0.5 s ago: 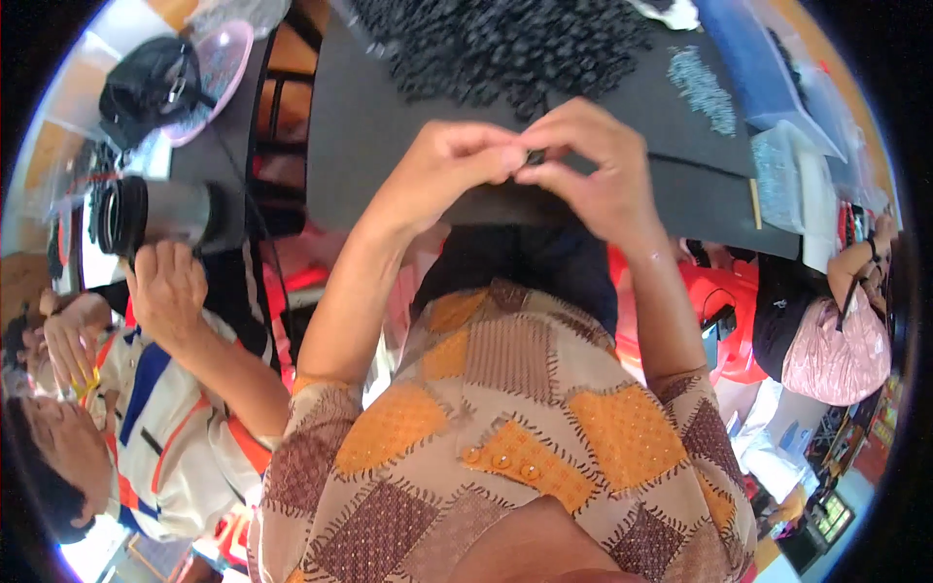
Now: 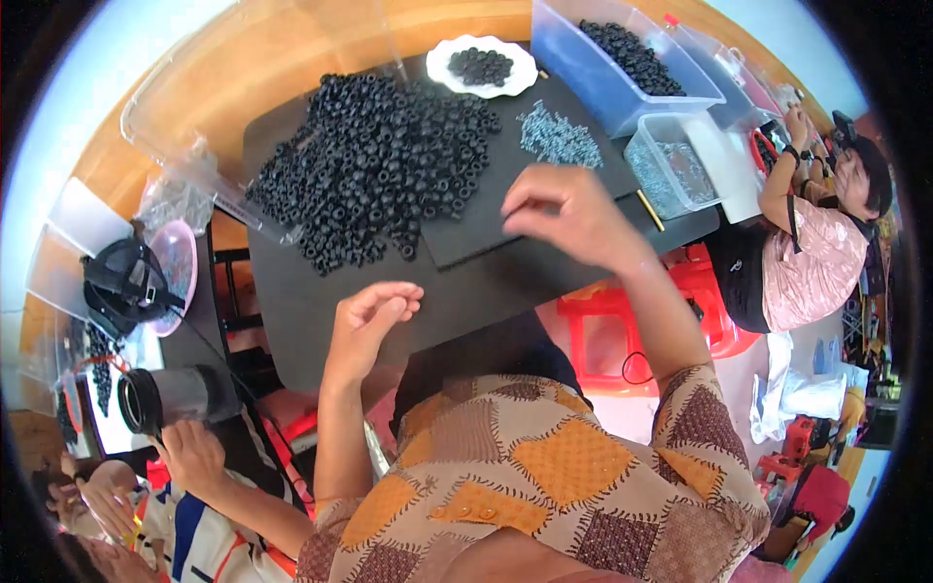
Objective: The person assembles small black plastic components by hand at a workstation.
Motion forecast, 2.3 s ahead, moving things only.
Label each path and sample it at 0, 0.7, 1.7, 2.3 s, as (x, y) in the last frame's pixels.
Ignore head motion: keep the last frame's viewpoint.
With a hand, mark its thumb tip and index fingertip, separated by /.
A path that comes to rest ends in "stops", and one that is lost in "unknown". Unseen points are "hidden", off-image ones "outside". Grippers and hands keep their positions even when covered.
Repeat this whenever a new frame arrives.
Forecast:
pile of small bluish metal screws: (558, 138) (558, 138) (547, 133) (540, 135)
left hand: (401, 299)/(413, 290) (400, 274)/(456, 271) (385, 267)/(406, 255) (372, 269)/(387, 251)
right hand: (519, 218)/(523, 207) (424, 387)/(402, 383) (537, 146)/(538, 113) (542, 162)/(545, 123)

